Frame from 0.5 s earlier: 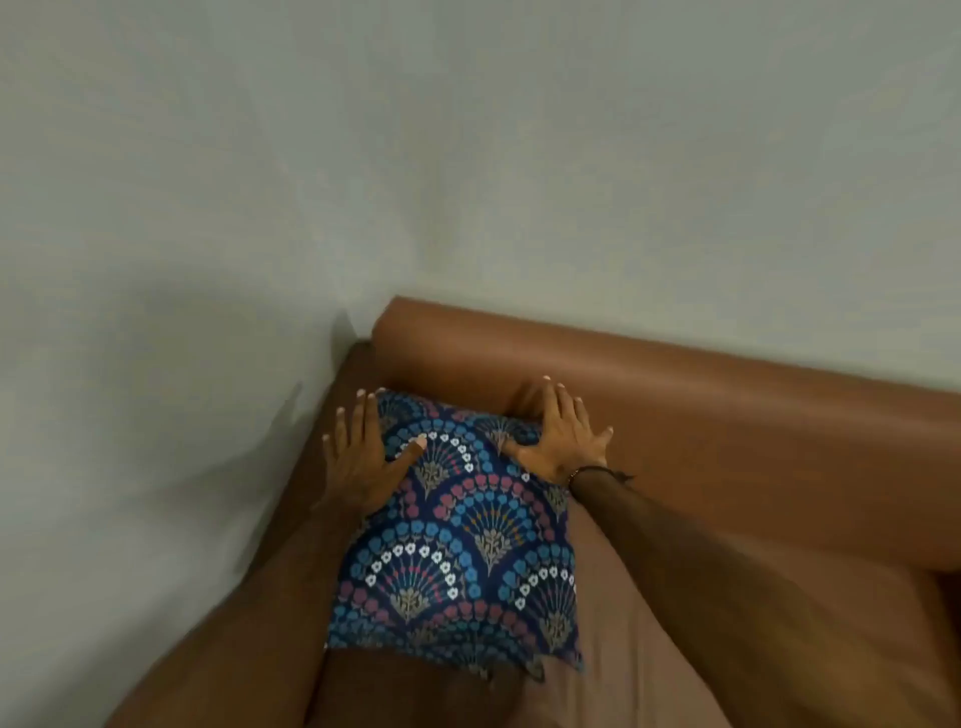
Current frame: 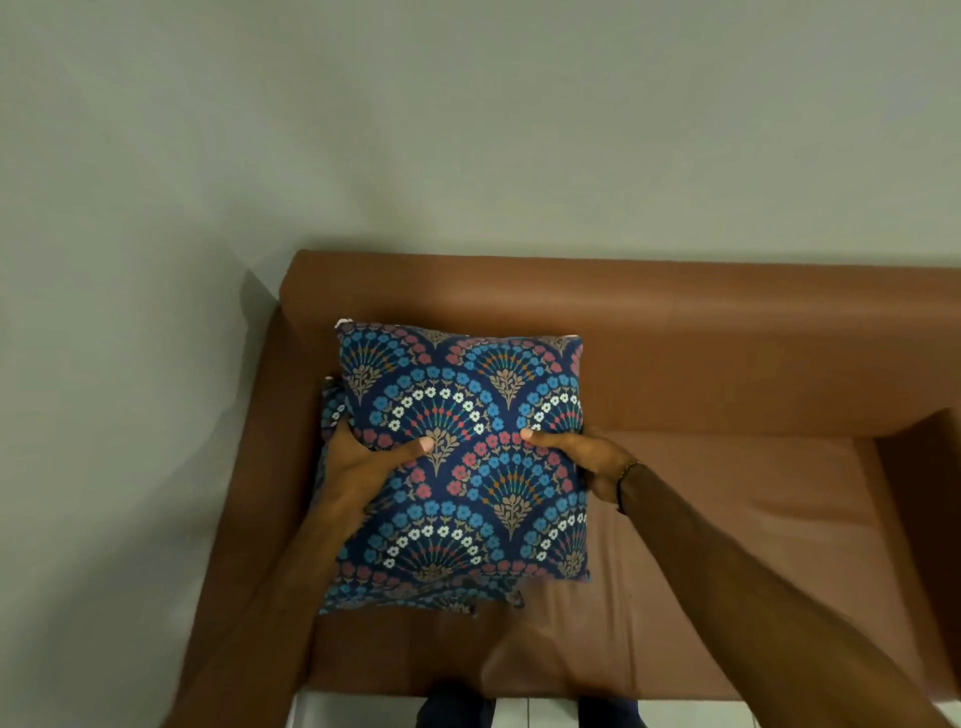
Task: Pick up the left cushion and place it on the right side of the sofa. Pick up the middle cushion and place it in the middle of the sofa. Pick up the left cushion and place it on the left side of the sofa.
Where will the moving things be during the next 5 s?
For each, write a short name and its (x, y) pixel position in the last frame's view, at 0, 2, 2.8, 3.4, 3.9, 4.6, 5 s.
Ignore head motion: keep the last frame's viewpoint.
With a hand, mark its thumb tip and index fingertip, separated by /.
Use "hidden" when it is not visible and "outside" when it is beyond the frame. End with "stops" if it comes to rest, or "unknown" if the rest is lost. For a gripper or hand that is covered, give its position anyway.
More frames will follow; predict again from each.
blue floral patterned cushion: (458, 455) (884, 428) stops
blue floral patterned cushion: (398, 591) (431, 499) (619, 422) (658, 426) stops
blue floral patterned cushion: hidden hidden (417, 512) (417, 512) (407, 511) (415, 403) (365, 417)
left hand: (441, 444)/(385, 402) (439, 445)/(397, 418) (587, 455)/(544, 404) (506, 474)/(470, 448) (387, 484)/(344, 463) (380, 462)/(332, 434) (519, 496)/(490, 466)
right hand: (535, 440)/(539, 427) (480, 472)/(492, 466) (684, 471)/(704, 432) (591, 502)/(601, 500) (429, 496)/(449, 479) (437, 464)/(457, 421) (594, 511)/(601, 505)

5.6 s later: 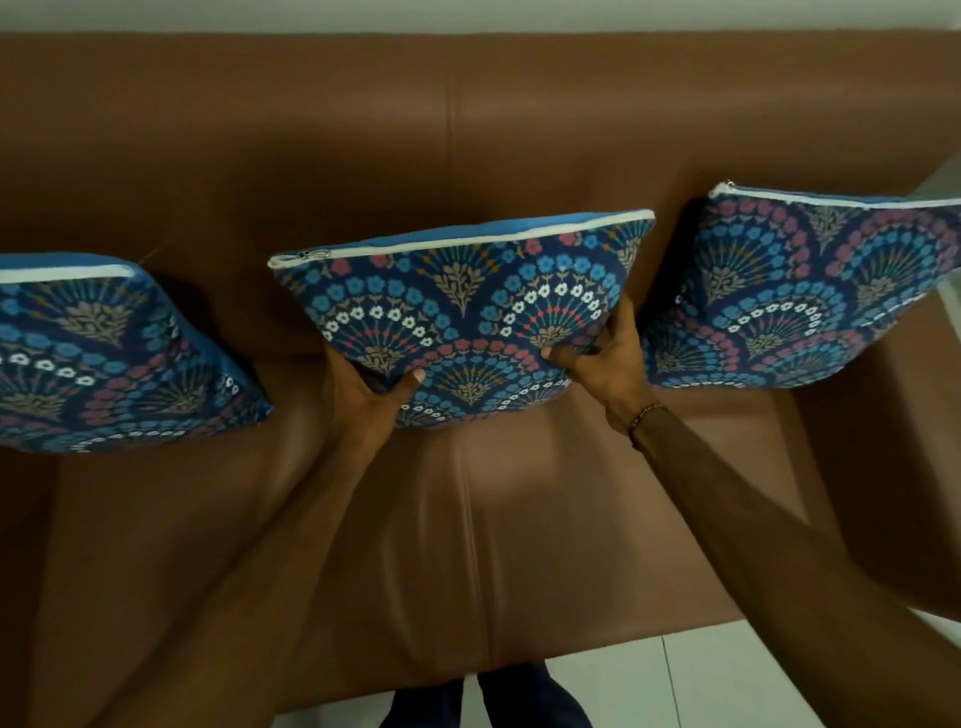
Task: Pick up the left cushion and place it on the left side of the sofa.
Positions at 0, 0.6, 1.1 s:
blue floral patterned cushion: (788, 293) (788, 293) (739, 288)
blue floral patterned cushion: (468, 320) (435, 321) (435, 321)
left hand: (421, 371)/(350, 325) (645, 386)/(621, 342) (756, 336)/(693, 276)
right hand: (543, 358)/(588, 304) (745, 354)/(777, 356) (838, 319)/(886, 278)

